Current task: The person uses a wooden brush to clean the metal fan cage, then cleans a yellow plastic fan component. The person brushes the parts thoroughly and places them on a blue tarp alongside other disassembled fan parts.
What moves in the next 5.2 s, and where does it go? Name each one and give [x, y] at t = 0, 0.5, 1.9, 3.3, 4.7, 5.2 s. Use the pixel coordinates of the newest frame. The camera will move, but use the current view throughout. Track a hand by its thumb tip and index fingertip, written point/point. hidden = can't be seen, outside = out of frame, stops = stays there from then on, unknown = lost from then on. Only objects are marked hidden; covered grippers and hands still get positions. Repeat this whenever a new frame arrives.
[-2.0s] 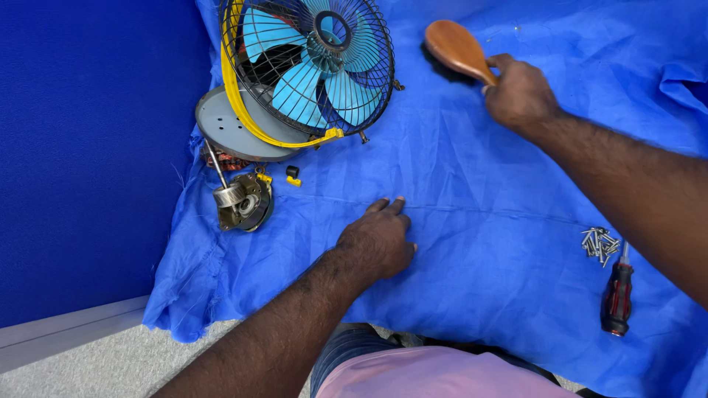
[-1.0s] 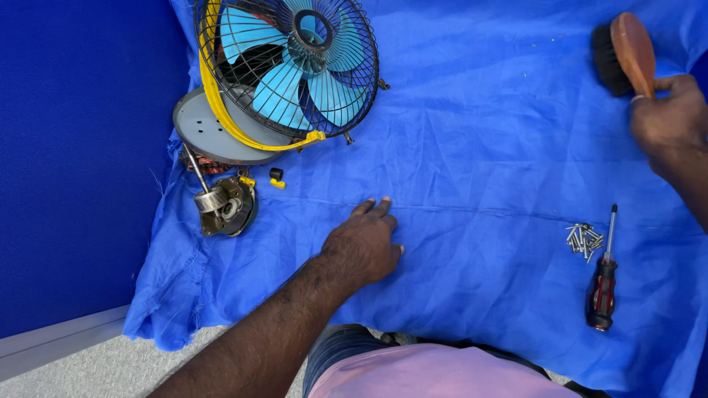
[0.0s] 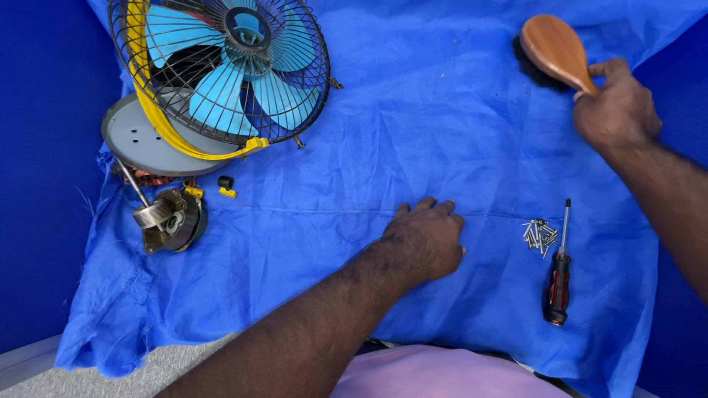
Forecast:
wooden brush with black bristles: [562, 60] [552, 57] outside [500, 75] [603, 88] [606, 91]
left hand: [461, 252]/[453, 225] [463, 250]/[453, 225] [401, 39]/[401, 3] [447, 23]/outside [532, 41]/[551, 29] [530, 42]/[529, 46]
right hand: [579, 99]/[595, 73] [570, 101]/[587, 76] [507, 9]/outside [539, 94]/[533, 63] [616, 140]/[625, 112] [612, 147]/[625, 118]

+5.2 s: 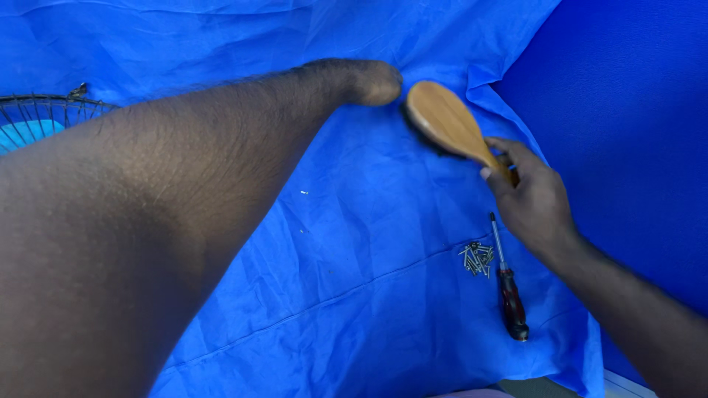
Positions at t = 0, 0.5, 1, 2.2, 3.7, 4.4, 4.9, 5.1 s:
wooden brush with black bristles: [456, 129] [415, 215] [380, 250] [310, 315] [329, 379] outside outside outside
left hand: [387, 89]/[392, 90] [386, 102]/[385, 102] [387, 100]/[385, 98] [268, 162]/[267, 167] [275, 294]/[278, 271] [248, 303]/[256, 302] [234, 362]/[239, 326] [235, 369]/[244, 337]
right hand: [478, 180]/[481, 148] [460, 232]/[449, 203] [432, 252]/[416, 226] [375, 292]/[357, 267] [393, 348]/[377, 310] [354, 379]/[337, 340] outside/[391, 377] outside

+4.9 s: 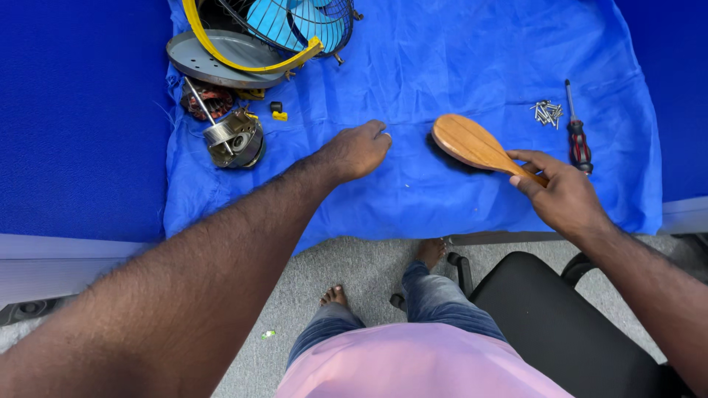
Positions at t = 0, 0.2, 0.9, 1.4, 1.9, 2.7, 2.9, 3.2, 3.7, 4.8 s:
wooden brush with black bristles: [482, 149] [418, 217] [370, 272] [321, 289] [441, 167] outside outside outside outside outside
left hand: [381, 138]/[375, 127] [382, 143]/[377, 137] [374, 148]/[373, 150] [370, 150]/[372, 149] [362, 129]/[359, 129] [370, 105]/[366, 107] [369, 99]/[365, 99] [360, 100]/[356, 96] [375, 52]/[355, 79] outside
right hand: [507, 184]/[506, 157] [478, 228]/[473, 200] [447, 287]/[451, 258] [411, 277]/[417, 250] [468, 211]/[460, 215] [497, 58]/[514, 59] [493, 64]/[522, 38] [496, 75]/[523, 33] [434, 85]/[443, 102] outside

